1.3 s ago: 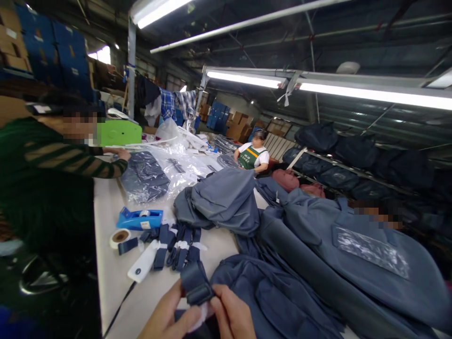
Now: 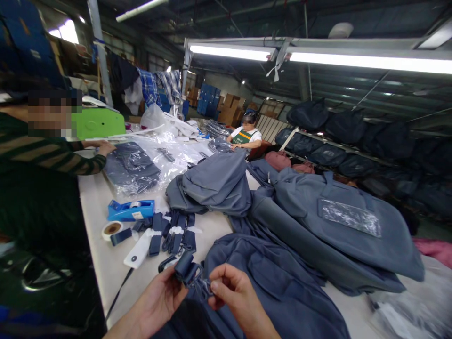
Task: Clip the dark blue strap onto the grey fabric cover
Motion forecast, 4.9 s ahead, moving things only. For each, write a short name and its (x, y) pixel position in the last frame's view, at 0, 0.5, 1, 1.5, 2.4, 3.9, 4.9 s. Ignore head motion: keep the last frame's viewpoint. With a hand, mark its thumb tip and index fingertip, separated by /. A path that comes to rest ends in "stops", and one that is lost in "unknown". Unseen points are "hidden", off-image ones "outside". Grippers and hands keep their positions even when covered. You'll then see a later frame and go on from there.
dark blue strap with clips: (189, 270) (197, 273) (194, 276) (194, 264) (169, 279) (136, 298) outside
grey fabric cover: (192, 320) (192, 320) (192, 320) (197, 324) (215, 332) (169, 331) (173, 331)
left hand: (183, 264)/(190, 266) (188, 296)/(190, 270) (191, 275)/(203, 269) (206, 286)/(217, 282) (207, 295)/(211, 299) (145, 276)/(141, 289) (165, 285)/(165, 301)
right hand: (209, 282)/(212, 283) (214, 282)/(215, 282) (215, 291)/(214, 285) (221, 292)/(220, 285) (218, 275)/(215, 282) (171, 293)/(165, 295) (174, 296)/(168, 304)

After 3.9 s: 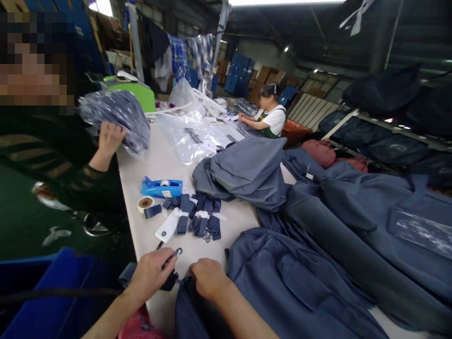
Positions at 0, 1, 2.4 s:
dark blue strap with clips: (167, 275) (144, 312) (147, 307)
left hand: (175, 257)/(171, 267) (192, 267)/(191, 281) (187, 270)/(186, 282)

